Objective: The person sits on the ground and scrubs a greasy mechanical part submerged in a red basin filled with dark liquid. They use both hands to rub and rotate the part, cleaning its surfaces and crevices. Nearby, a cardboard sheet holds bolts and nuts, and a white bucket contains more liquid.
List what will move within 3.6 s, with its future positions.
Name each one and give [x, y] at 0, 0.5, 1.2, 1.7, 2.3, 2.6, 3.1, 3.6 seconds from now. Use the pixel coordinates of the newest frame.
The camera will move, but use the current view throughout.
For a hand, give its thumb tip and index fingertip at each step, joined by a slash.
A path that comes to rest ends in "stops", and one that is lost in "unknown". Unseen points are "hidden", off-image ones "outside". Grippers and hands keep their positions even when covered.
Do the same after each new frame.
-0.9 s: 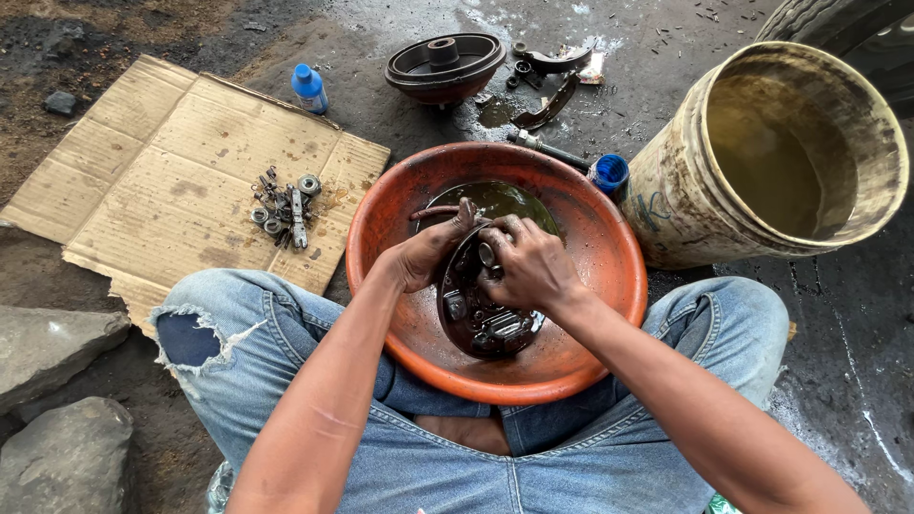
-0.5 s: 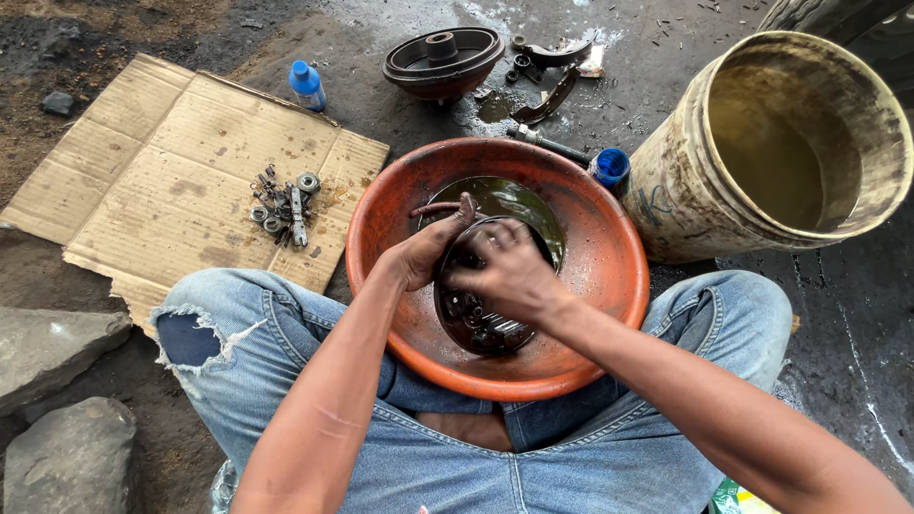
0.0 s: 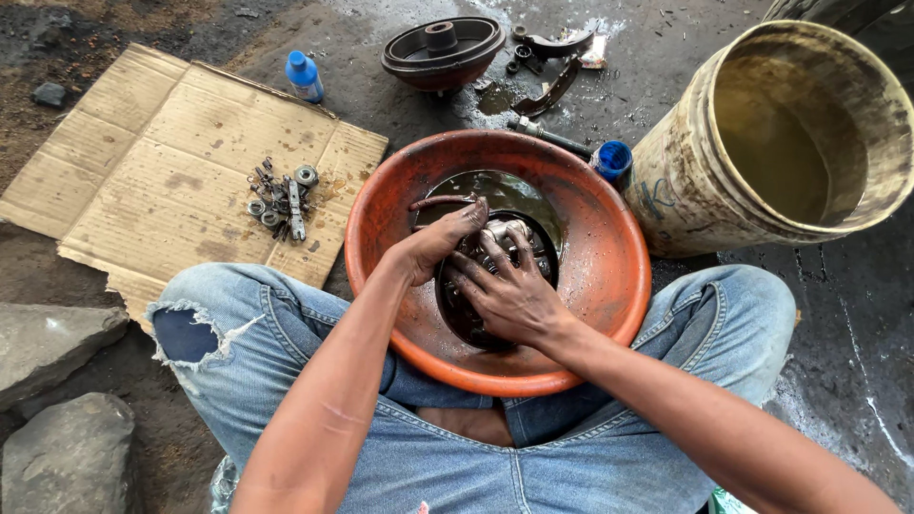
round black brake backing plate: [496, 281] [492, 280] [495, 278] [474, 275] [467, 261] stops
dark oily scrubbing rag: hidden hidden hidden [535, 234] [482, 287] [462, 304] [463, 291] [475, 304]
left hand: [485, 205]/[499, 212] [481, 217]/[484, 211] [485, 231]/[488, 211] [476, 241]/[467, 215] [457, 235]/[462, 206] stops
right hand: [474, 299]/[450, 271] [511, 336]/[479, 316] [533, 316]/[487, 314] [539, 212]/[551, 209] [482, 288]/[484, 274] [464, 307]/[456, 283] [460, 315]/[457, 283] [489, 313]/[459, 271]

